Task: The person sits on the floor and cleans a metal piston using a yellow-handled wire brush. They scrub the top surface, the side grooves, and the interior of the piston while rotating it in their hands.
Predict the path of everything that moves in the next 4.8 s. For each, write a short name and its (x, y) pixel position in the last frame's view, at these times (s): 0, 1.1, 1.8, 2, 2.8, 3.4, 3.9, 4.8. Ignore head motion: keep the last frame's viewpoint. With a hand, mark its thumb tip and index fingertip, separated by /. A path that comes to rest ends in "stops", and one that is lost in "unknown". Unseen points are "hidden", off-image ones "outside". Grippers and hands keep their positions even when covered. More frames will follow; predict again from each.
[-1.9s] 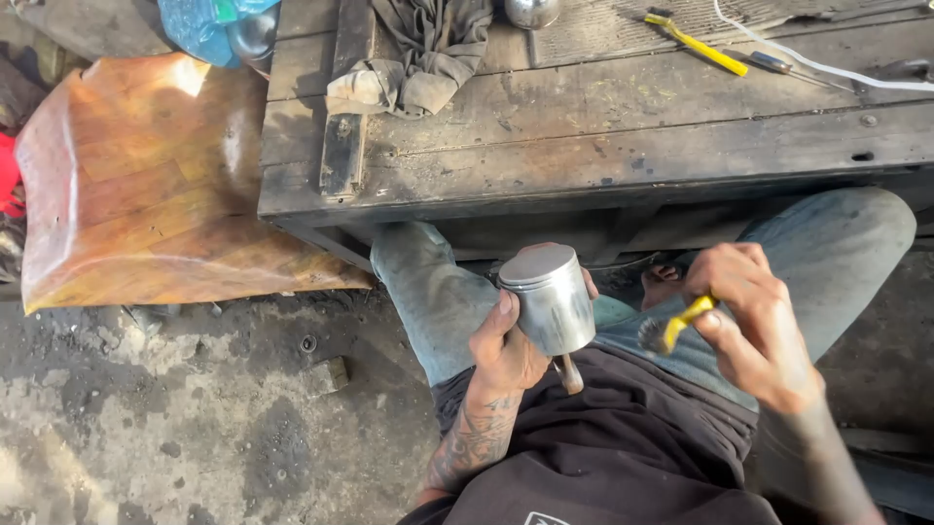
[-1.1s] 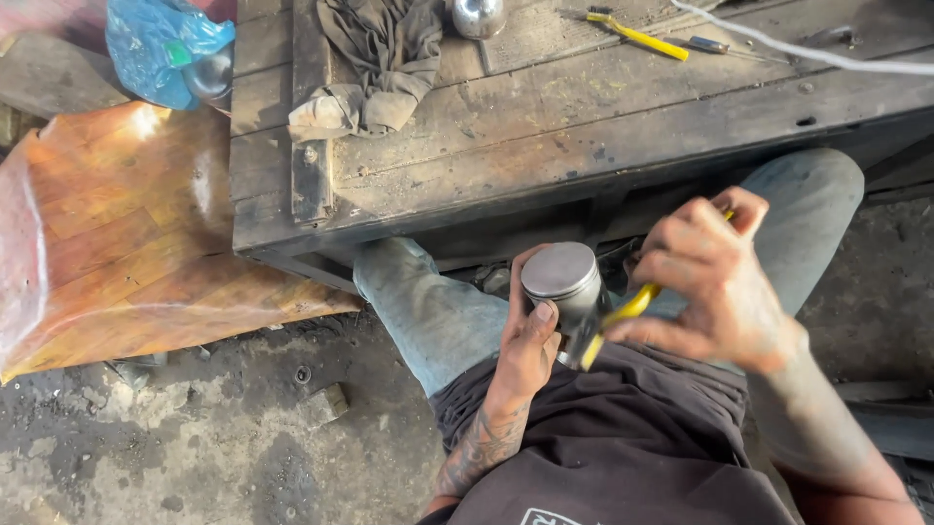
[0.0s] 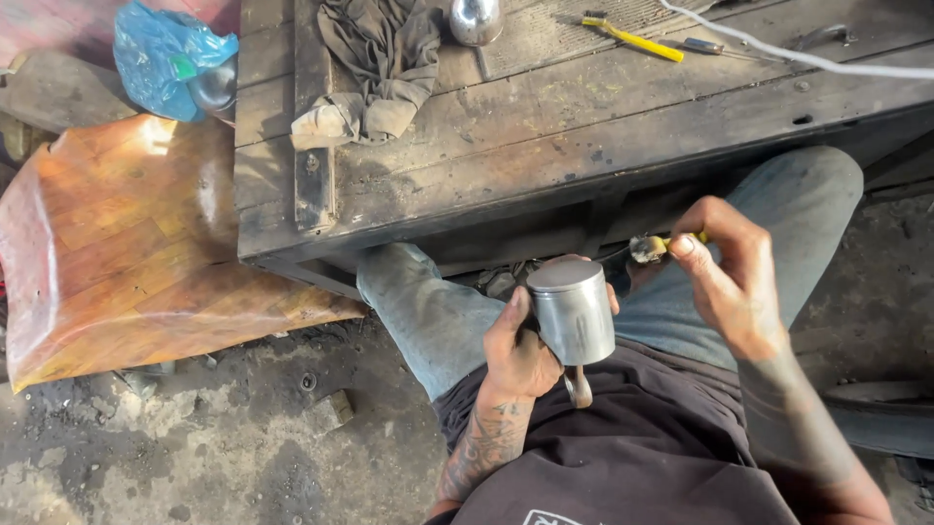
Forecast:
metal piston with connecting rod: (572, 314) (554, 309) (560, 305) (539, 299) (529, 307) (555, 308) (548, 294) (538, 291)
yellow-handled wire brush: (679, 242) (672, 271) (647, 277) (630, 288) (611, 318) (634, 321) (636, 323) (672, 304)
left hand: (519, 287)/(589, 264) (498, 268)/(594, 277) (503, 275)/(565, 246) (473, 292)/(545, 246) (479, 298)/(537, 265) (557, 329)/(554, 256) (528, 292)/(564, 246) (530, 289)/(534, 237)
right hand: (672, 238)/(677, 255) (686, 288)/(661, 249) (651, 282)/(626, 275) (628, 303)/(615, 268) (634, 332)/(591, 307) (644, 345)/(611, 302) (636, 343)/(592, 308) (664, 318)/(613, 290)

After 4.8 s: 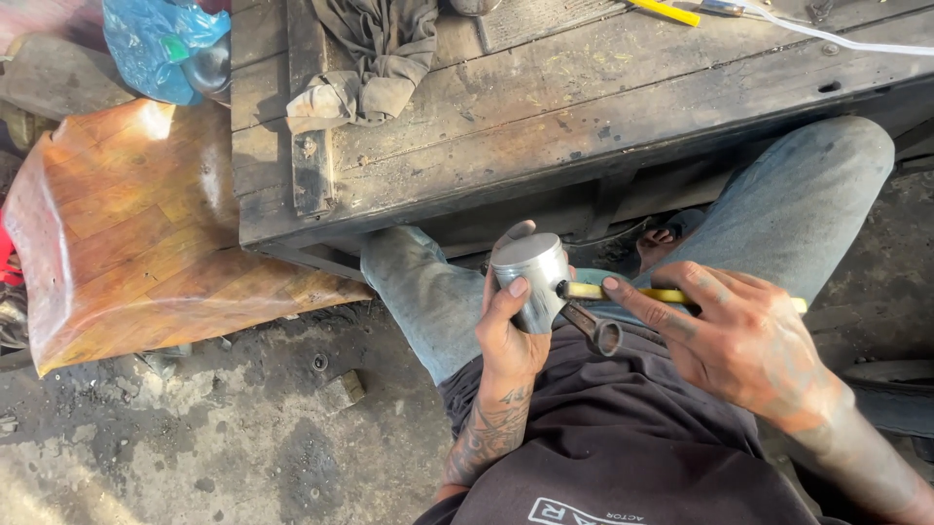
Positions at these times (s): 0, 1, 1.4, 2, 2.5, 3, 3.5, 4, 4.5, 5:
metal piston with connecting rod: (534, 283) (538, 287) (576, 304) (556, 315) (537, 294) (554, 284) (555, 296) (549, 300) (566, 302) (544, 281)
yellow-handled wire brush: (674, 296) (695, 316) (699, 318) (676, 311) (703, 275) (751, 235) (702, 278) (706, 275) (720, 273) (664, 245)
left hand: (525, 282)/(531, 226) (555, 303)/(511, 241) (611, 328)/(564, 262) (587, 342)/(537, 287) (513, 297)/(533, 232) (505, 264)/(540, 217) (507, 268)/(566, 227) (524, 299)/(565, 246) (516, 282)/(568, 239) (517, 266)/(557, 216)
right hand: (666, 310)/(612, 282) (684, 336)/(623, 295) (708, 327)/(649, 296) (672, 324)/(620, 288) (656, 309)/(625, 293) (690, 241)/(652, 238) (664, 305)/(628, 293) (661, 308)/(630, 292) (681, 303)/(650, 286) (636, 271)/(602, 260)

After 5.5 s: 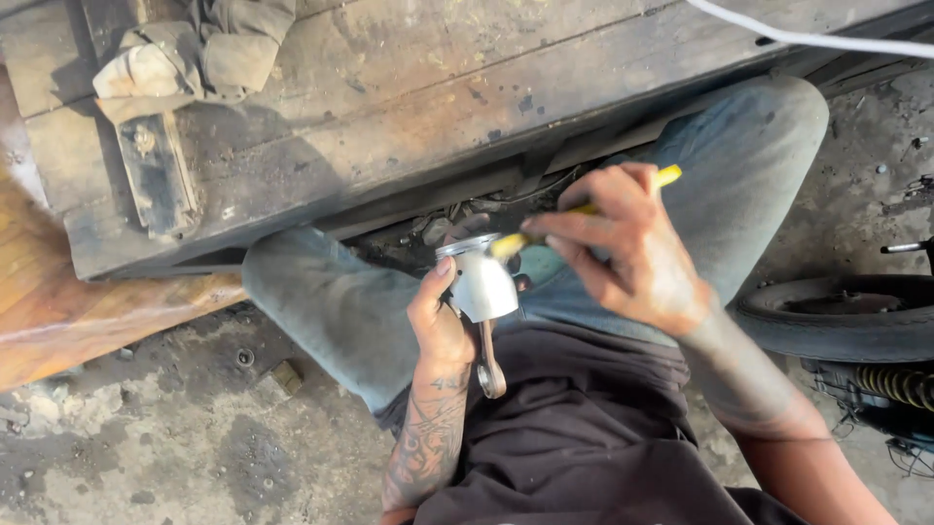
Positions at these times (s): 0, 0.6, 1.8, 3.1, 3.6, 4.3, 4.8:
metal piston with connecting rod: (480, 281) (466, 270) (495, 263) (508, 278) stops
yellow-handled wire brush: (584, 211) (525, 225) (553, 234) (580, 228) (595, 230) (601, 217) (589, 218)
left hand: (450, 262)/(483, 220) (427, 239)/(476, 218) (466, 232)/(503, 220) (479, 262)/(511, 230) (485, 264)/(511, 236) (484, 261)/(507, 230) (472, 267)/(510, 232)
right hand: (551, 237)/(527, 223) (501, 253)/(487, 255) (537, 269)/(512, 259) (544, 253)/(536, 247) (550, 257)/(544, 250) (555, 243)/(548, 239) (557, 242)/(551, 240)

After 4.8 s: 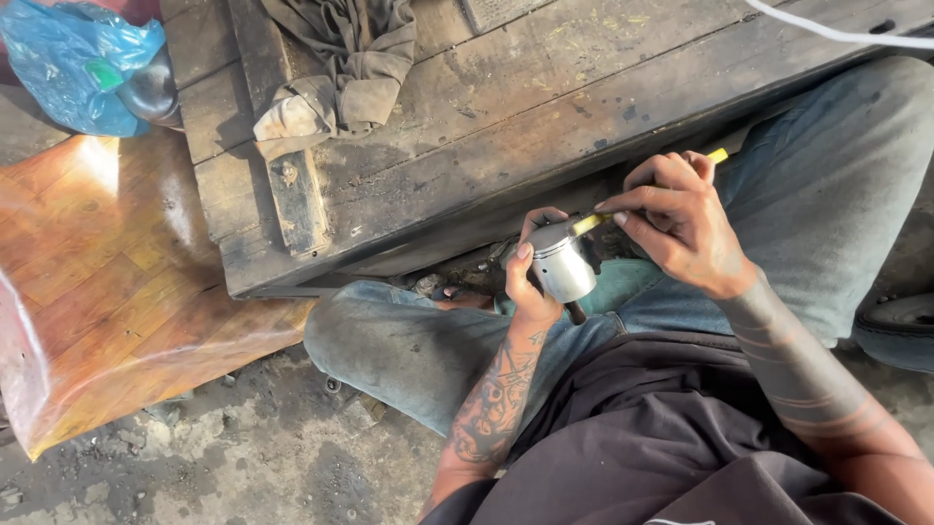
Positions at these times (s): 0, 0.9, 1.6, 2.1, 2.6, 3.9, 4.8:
yellow-handled wire brush: (648, 191) (636, 208) stops
left hand: (527, 251)/(562, 216) (530, 251)/(568, 219) (529, 242)/(563, 216) (522, 242)/(556, 217) (526, 240)/(557, 214) (516, 234)/(568, 217) (516, 234)/(565, 220)
right hand: (615, 218)/(608, 217) (603, 240)/(592, 236) (598, 234)/(592, 232) stops

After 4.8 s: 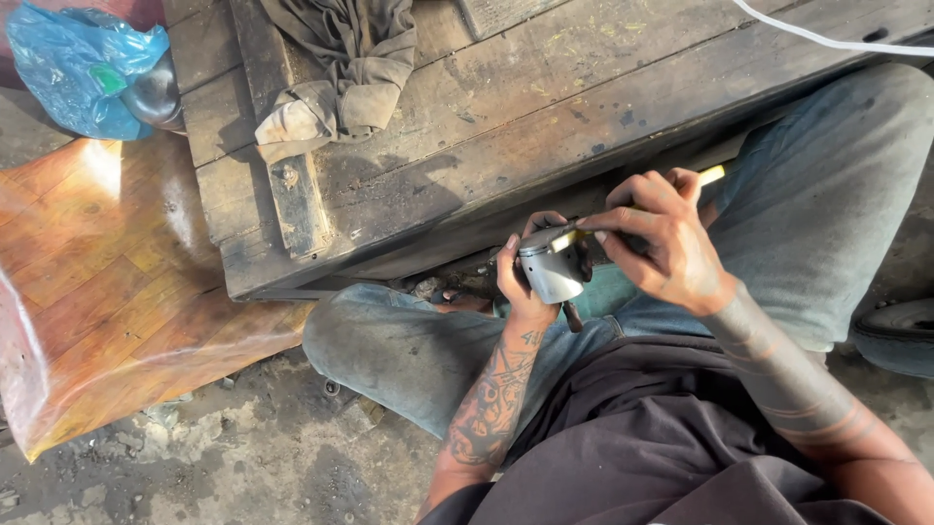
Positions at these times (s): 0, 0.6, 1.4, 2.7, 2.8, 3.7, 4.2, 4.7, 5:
metal piston with connecting rod: (552, 267) (543, 263) (560, 238) stops
yellow-handled wire brush: (636, 209) (671, 184) (664, 191) (675, 193) (678, 192) (675, 188) (663, 195) (655, 193) (654, 197)
left hand: (513, 238)/(562, 224) (502, 238)/(553, 216) (537, 213)/(566, 208) (583, 247)/(556, 192) (578, 244)/(551, 193) (573, 242)/(543, 194) (579, 243)/(548, 191) (578, 244)/(542, 189) (582, 242)/(541, 185)
right hand: (593, 235)/(586, 232) (642, 195)/(629, 191) (632, 201)/(623, 194) (624, 210)/(617, 207) (627, 206)/(617, 202) (628, 203)/(620, 200) (611, 213)/(603, 211) stops

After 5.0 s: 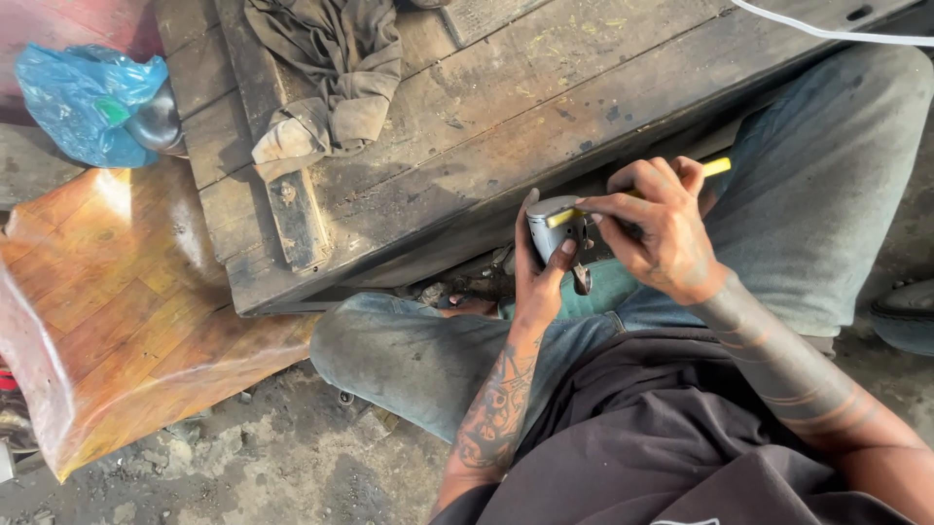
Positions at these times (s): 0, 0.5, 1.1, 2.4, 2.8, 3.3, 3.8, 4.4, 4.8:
yellow-handled wire brush: (638, 193) (647, 191) (663, 182) (659, 186) (680, 174) (676, 187) (659, 192) (661, 191) (650, 197)
left hand: (572, 241)/(531, 187) (563, 242)/(525, 191) (571, 244)/(537, 190) (556, 243)/(529, 194) (555, 255)/(550, 213) (552, 242)/(543, 210) (560, 238)/(536, 211) stops
right hand: (591, 212)/(584, 212) (604, 208)/(596, 203) (616, 197)/(608, 192) (614, 201)/(604, 200) (644, 181)/(635, 177) (636, 201)/(620, 193) (610, 209)/(603, 206) (612, 206)/(603, 204) (601, 217)/(594, 214)

